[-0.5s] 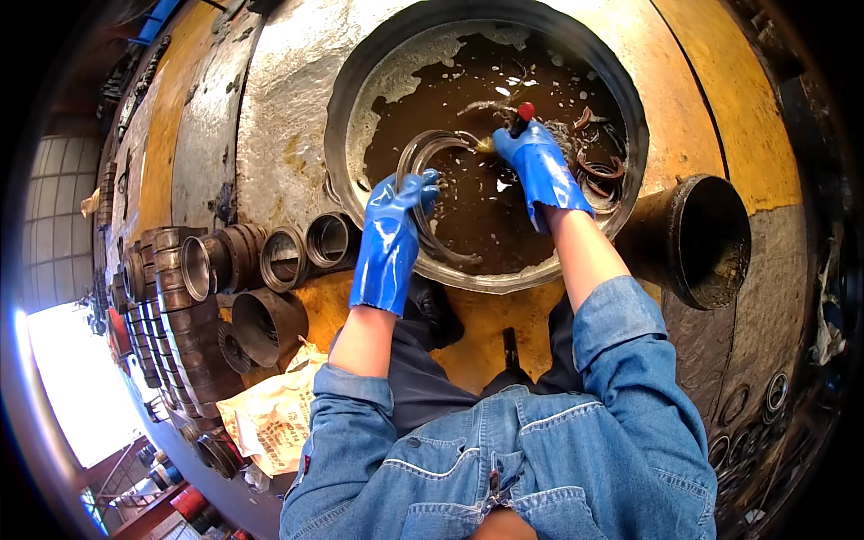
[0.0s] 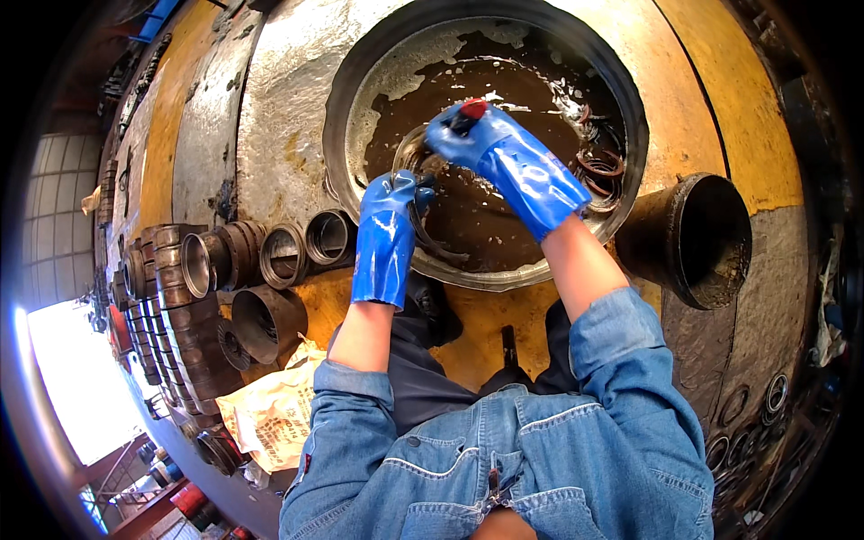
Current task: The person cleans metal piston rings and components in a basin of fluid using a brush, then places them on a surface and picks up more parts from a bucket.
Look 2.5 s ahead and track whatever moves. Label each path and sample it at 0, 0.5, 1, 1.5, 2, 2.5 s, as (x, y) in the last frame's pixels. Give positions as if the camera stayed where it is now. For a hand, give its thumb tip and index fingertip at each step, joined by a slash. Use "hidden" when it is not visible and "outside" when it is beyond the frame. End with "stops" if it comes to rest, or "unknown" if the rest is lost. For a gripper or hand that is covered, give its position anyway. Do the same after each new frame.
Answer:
brush with red-tipped handle: (459, 126) (481, 115) (500, 121) (427, 181) (467, 251) (510, 140)
left hand: (410, 171)/(421, 172) (406, 170)/(417, 171) (406, 177)/(414, 174) (369, 154)/(411, 154) (393, 167)/(415, 164) (405, 162)/(429, 170)
right hand: (439, 132)/(448, 135) (461, 119)/(470, 131) (489, 126)/(500, 130) (403, 175)/(403, 168) (456, 258)/(448, 249) (490, 157)/(498, 162)

